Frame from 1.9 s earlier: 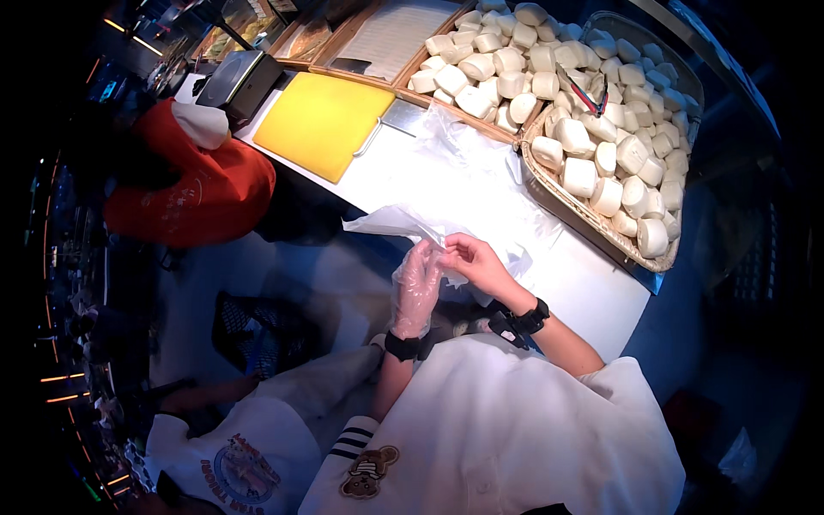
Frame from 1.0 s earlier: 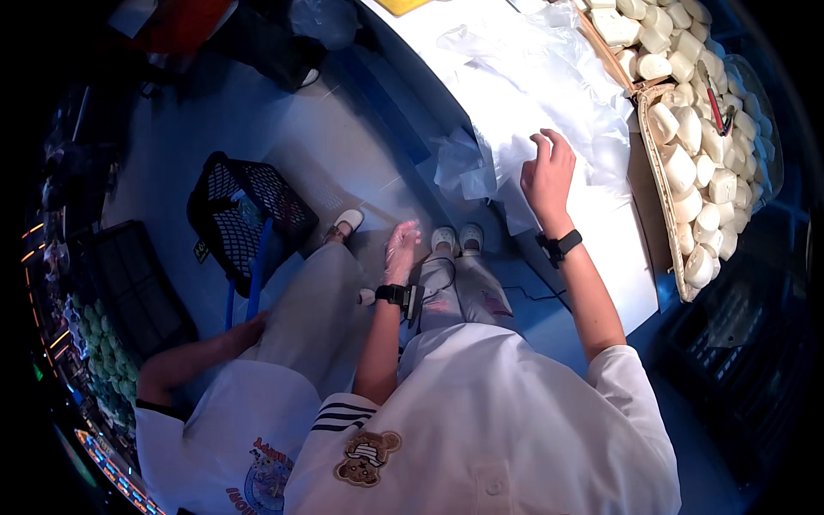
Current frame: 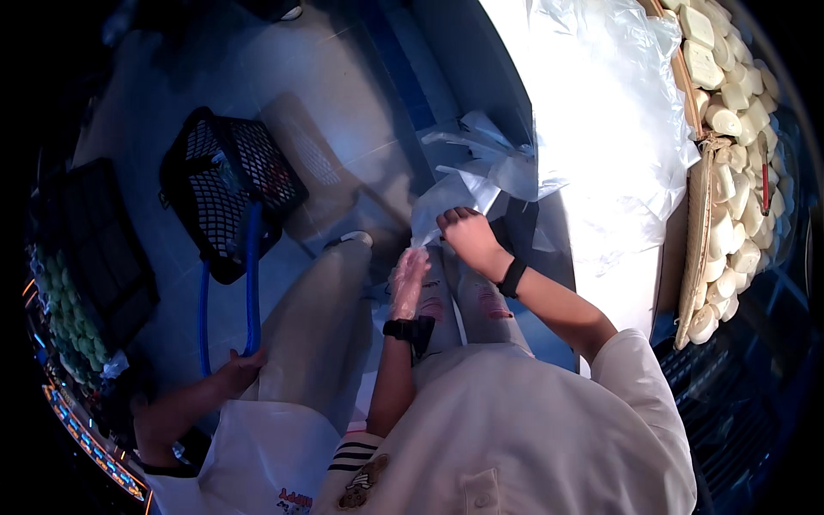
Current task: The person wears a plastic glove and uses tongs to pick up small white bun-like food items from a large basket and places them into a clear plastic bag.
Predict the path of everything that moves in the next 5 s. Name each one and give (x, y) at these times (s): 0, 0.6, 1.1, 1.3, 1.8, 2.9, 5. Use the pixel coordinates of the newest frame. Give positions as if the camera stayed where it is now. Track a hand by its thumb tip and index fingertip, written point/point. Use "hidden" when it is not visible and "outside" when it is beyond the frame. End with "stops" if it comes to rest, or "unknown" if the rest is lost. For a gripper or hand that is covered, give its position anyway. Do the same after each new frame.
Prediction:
clear plastic bag: (451, 200) (443, 204) (574, 129) (554, 93) (605, 115) (641, 150) hidden
left hand: (420, 253)/(425, 248) (387, 214)/(399, 214) (383, 213)/(383, 203) (462, 199)/(457, 164) (567, 21)/(565, 5) (649, 67)/(652, 45) (428, 205)/(442, 173)
right hand: (451, 230)/(449, 224) (464, 260)/(463, 253) (603, 173)/(617, 156) (583, 162)/(587, 146) (625, 214)/(649, 208) (583, 249)/(596, 241) (461, 230)/(448, 227)

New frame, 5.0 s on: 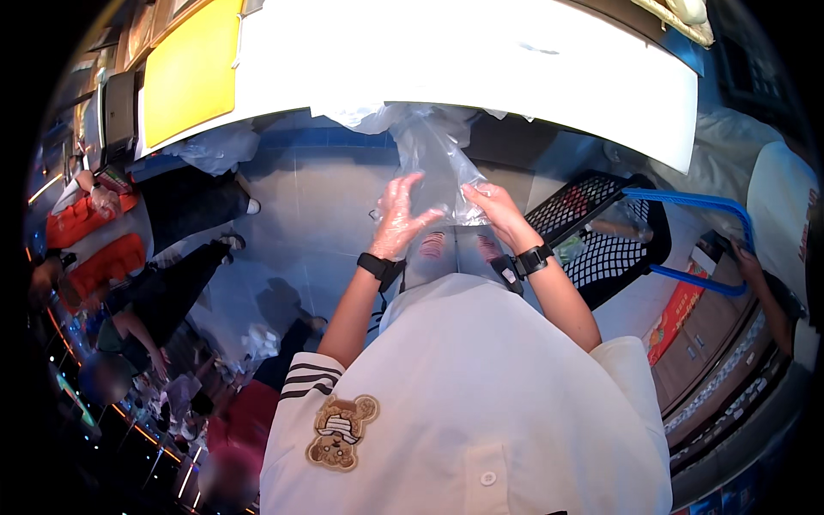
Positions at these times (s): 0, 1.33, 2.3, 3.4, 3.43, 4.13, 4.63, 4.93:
clear plastic bag: (438, 167) (411, 201) (468, 119) (635, 68) (641, 70) (583, 27) (641, 60) (630, 57)
left hand: (428, 201)/(410, 176) (377, 306)/(382, 302) (325, 75)/(309, 68) (626, 59)/(604, 69) (625, 55)/(602, 66) outside outside outside
right hand: (464, 188)/(460, 195) (448, 193)/(447, 164) (542, 77)/(578, 101) (665, 87)/(679, 97) (679, 86)/(691, 98) (619, 47)/(608, 46) (693, 71)/(677, 51) (684, 74)/(670, 57)

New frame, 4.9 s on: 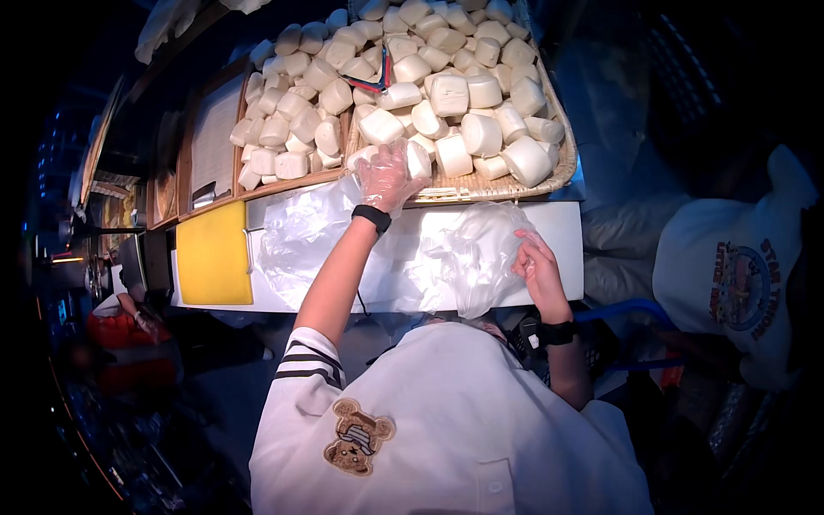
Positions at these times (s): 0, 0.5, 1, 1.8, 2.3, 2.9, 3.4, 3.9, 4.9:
clear plastic bag: (479, 255) (492, 249) (527, 248) (586, 223) (500, 224) (467, 265) (479, 245) (469, 220) (459, 230)
white steamed bun: (413, 160) (456, 152) hidden hidden hidden (450, 260) (440, 245) (450, 227) (438, 226)
white steamed bun: (480, 134) (485, 133) (495, 136) (552, 212) (448, 213) (462, 222) (475, 230) (476, 213) (473, 215)
left hand: (426, 180)/(399, 139) (473, 120)/(462, 107) (509, 131)/(493, 117) (532, 219)/(541, 205) (421, 205)/(446, 192) (420, 225)/(378, 210) (409, 240)/(379, 195) (373, 170)/(364, 160) (387, 145)/(372, 122)
right hand: (526, 243)/(516, 232) (536, 244)/(528, 233) (565, 243)/(554, 234) (535, 280)/(531, 293) (515, 299)/(511, 315) (542, 258)/(539, 277) (605, 235)/(592, 253) (547, 213)/(534, 221) (554, 210)/(532, 212)

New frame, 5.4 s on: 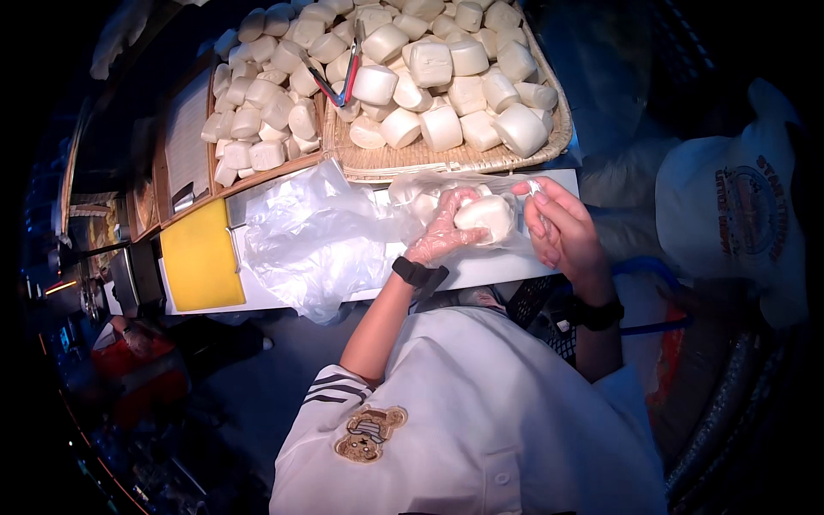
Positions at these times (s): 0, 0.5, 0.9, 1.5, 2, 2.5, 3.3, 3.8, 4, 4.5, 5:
clear plastic bag: (461, 212) (494, 216) (501, 208) (498, 211) (486, 216) (481, 215) (490, 221) (501, 214) (493, 215) (483, 217) (475, 222)
white steamed bun: (427, 209) (457, 217) (464, 213) (463, 217) hidden hidden hidden hidden hidden hidden hidden
white steamed bun: (483, 196) (497, 199) (505, 199) (503, 202) (496, 200) (490, 199) (507, 198) (516, 195) (509, 195) (501, 197) hidden
white steamed bun: (484, 219) (511, 224) (522, 223) (521, 222) (505, 224) (488, 225) (515, 226) (522, 221) (516, 223) (508, 224) hidden
large white steamed bun: (520, 130) (520, 130) (503, 89) (451, 72) (493, 218) (448, 212) (472, 225) (481, 221) (475, 224) (464, 222) (443, 209)
white steamed bun: hidden hidden hidden hidden (472, 96) (472, 96) (472, 96) (446, 75) (464, 121) (462, 137) (510, 237)
left hand: (486, 235)/(474, 194) (507, 144)/(508, 104) (508, 110)/(485, 61) (463, 86)/(433, 49) (490, 233)/(460, 191) (456, 231)/(426, 189) (419, 112)/(420, 93) (438, 86)/(425, 79) (462, 127)/(451, 117) (460, 155)/(452, 122) (505, 258)/(510, 209)
right hand: (539, 193)/(514, 191) (567, 197)/(550, 188) (570, 194)/(557, 187) (570, 195)/(557, 189) (571, 187)/(554, 179) (583, 182)/(567, 176) (586, 191)/(571, 183) (582, 186)/(566, 179) (576, 186)/(561, 178) (563, 182)/(546, 172) (549, 203)/(533, 197)

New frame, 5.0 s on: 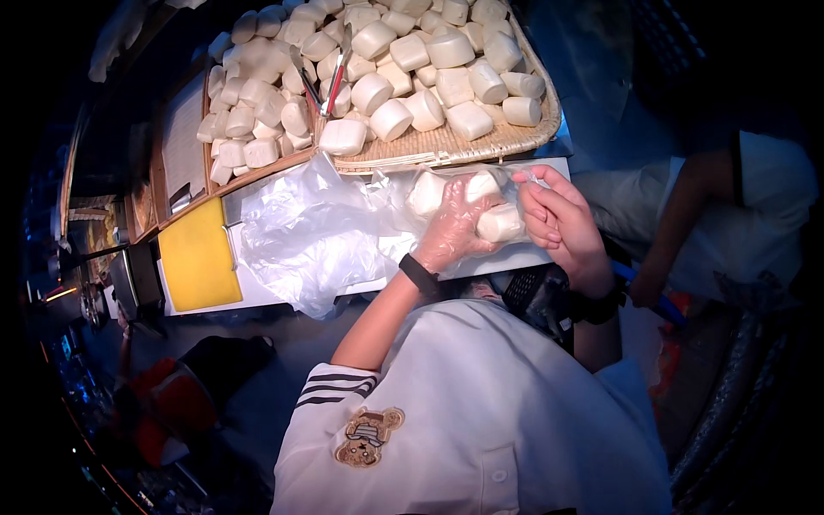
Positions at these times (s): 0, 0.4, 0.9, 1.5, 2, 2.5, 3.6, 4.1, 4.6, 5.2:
clear plastic bag: (461, 206) (480, 205) (496, 211) (476, 205) (446, 212) (443, 224) (471, 218) (460, 206) (469, 195) (466, 197)
large white steamed bun: (429, 194) (445, 203) (460, 211) (449, 190) (418, 204) (412, 228) (447, 198) (443, 187) (449, 177) (444, 180)
white steamed bun: (500, 223) (532, 227) (536, 231) (523, 229) (484, 230) (486, 229) (518, 232) (512, 210) (518, 201) (514, 203)
white steamed bun: (342, 136) (342, 136) (342, 136) (342, 136) (342, 136) (342, 136) (342, 136) (340, 134) (431, 123) (430, 121)
left hand: (497, 245)/(499, 195) (525, 235)/(529, 179) (442, 209)/(421, 199) (401, 180)/(408, 183) (370, 196)/(377, 204) (336, 231)/(352, 236) (394, 198)/(392, 174) (349, 150)/(348, 114) (415, 131)/(398, 103) (432, 135)/(425, 93)
right hand: (535, 184)/(519, 180) (569, 195)/(557, 186) (577, 201)/(573, 189) (539, 212)/(542, 196) (479, 221)/(474, 205) (534, 199)/(529, 187) (562, 206)/(554, 195) (551, 174)/(552, 164) stops

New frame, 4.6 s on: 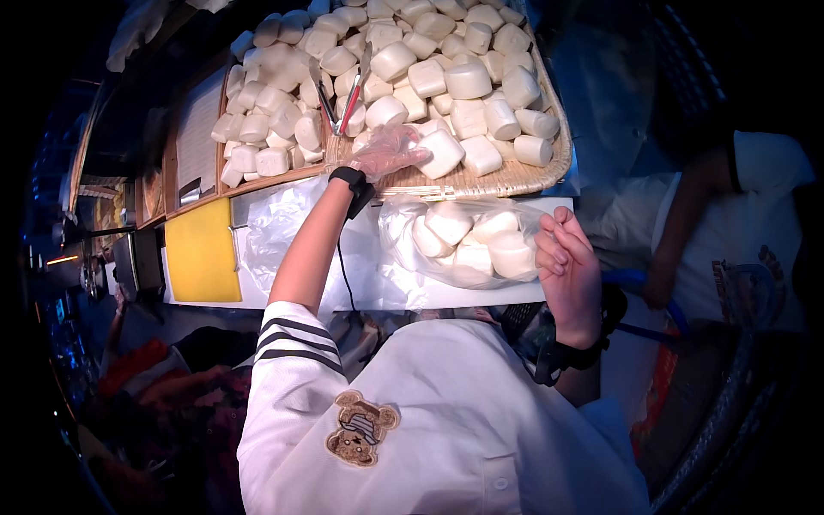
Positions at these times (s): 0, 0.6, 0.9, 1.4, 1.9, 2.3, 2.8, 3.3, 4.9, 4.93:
clear plastic bag: (466, 242) (462, 242) (464, 248) (470, 251) (475, 261) (471, 259) (468, 269) (461, 271) (459, 245) (459, 245)
white steamed bun: (439, 153) (436, 156) (465, 242) (456, 245) (466, 260) (447, 245) (440, 253) (435, 257) (433, 234) (434, 234)
left hand: (423, 161)/(409, 128) (437, 171)/(435, 126) (466, 252)/(462, 207) (392, 255)/(382, 257) (433, 279)/(443, 245) (481, 284)/(496, 266) (467, 299)/(476, 291) (455, 307)/(452, 299) (475, 279)/(481, 259) (477, 282)/(484, 263)
right hand: (557, 227)/(560, 219) (554, 225)/(557, 218) (552, 225)/(554, 215) (565, 234)/(570, 215) (524, 273)/(522, 268) (476, 278)/(476, 276) (472, 297)/(473, 293) (487, 300)/(487, 291) (477, 274)/(467, 276) (476, 276)/(467, 278)

